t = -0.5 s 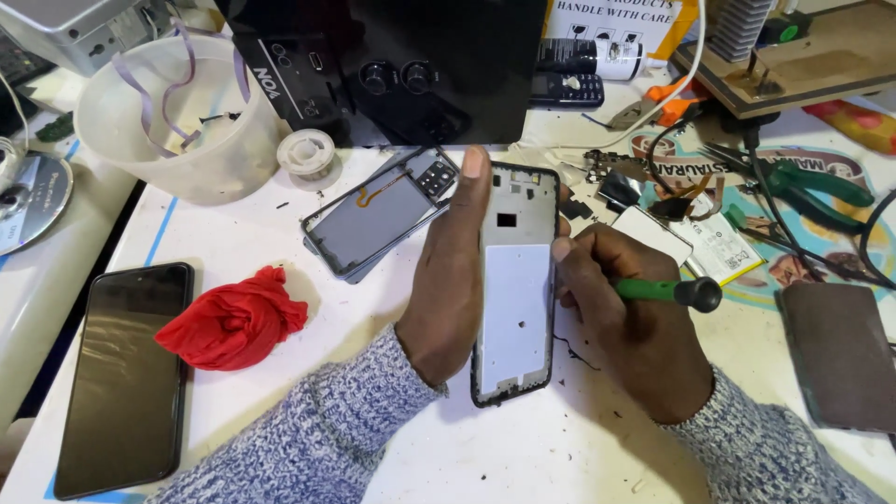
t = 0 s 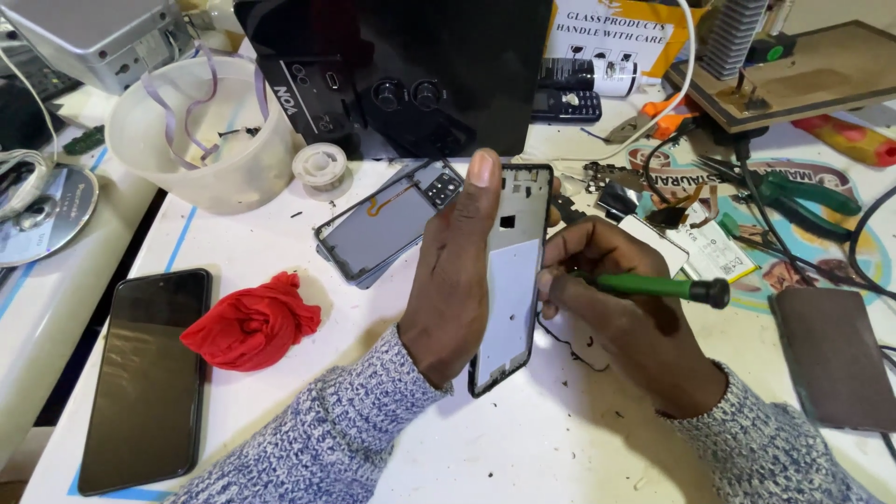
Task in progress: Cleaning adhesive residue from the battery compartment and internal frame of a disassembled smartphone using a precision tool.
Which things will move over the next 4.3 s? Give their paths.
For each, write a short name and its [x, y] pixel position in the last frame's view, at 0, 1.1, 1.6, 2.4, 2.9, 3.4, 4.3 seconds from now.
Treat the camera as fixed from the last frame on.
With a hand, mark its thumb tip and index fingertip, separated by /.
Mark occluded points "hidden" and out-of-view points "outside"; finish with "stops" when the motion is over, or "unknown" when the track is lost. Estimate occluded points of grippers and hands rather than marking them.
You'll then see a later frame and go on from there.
smartphone internal frame: [510, 277] [508, 254] [456, 215] [506, 196] [500, 130] [509, 140] [502, 106]
green precision screwdriver: [638, 284] [657, 277] [627, 269] [666, 236] [679, 246] [673, 261] [669, 278]
left hand: [479, 156]/[560, 221] [477, 140]/[559, 170] [373, 82]/[475, 103] [487, 146]/[492, 100] [510, 155]/[504, 171] [502, 161]/[508, 183] [519, 164]/[523, 138]
right hand: [541, 277]/[545, 270] [568, 251]/[592, 252] [559, 246]/[555, 227] [598, 213]/[584, 209] [597, 215]/[574, 218] [583, 239]/[579, 250] [575, 248]/[571, 258]

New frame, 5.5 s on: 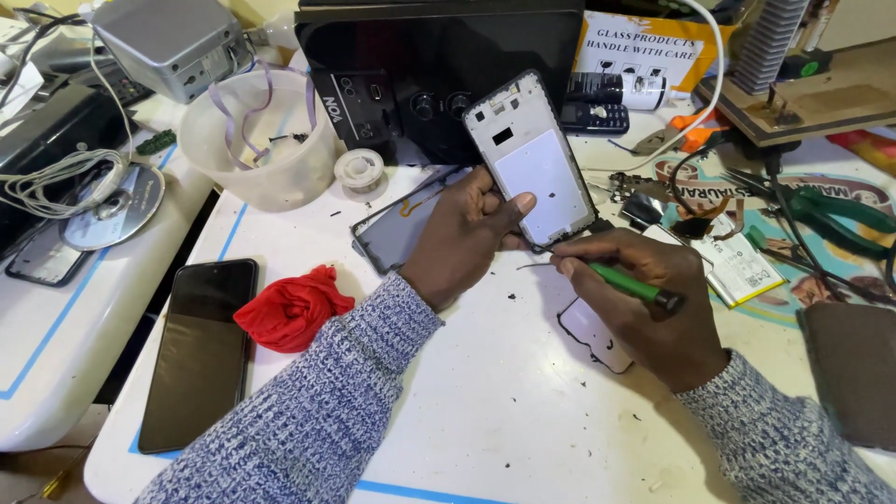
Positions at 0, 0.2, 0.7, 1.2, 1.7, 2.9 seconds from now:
left hand: [534, 200]/[534, 171] [534, 199]/[536, 174] [534, 200]/[539, 175] [535, 198]/[536, 191] [537, 196]/[534, 192] [538, 199]/[540, 184]
right hand: [565, 266]/[557, 248] [566, 267]/[554, 252] [575, 270]/[567, 274] [576, 267]/[564, 268] [576, 268]/[564, 267] [568, 265]/[558, 264]

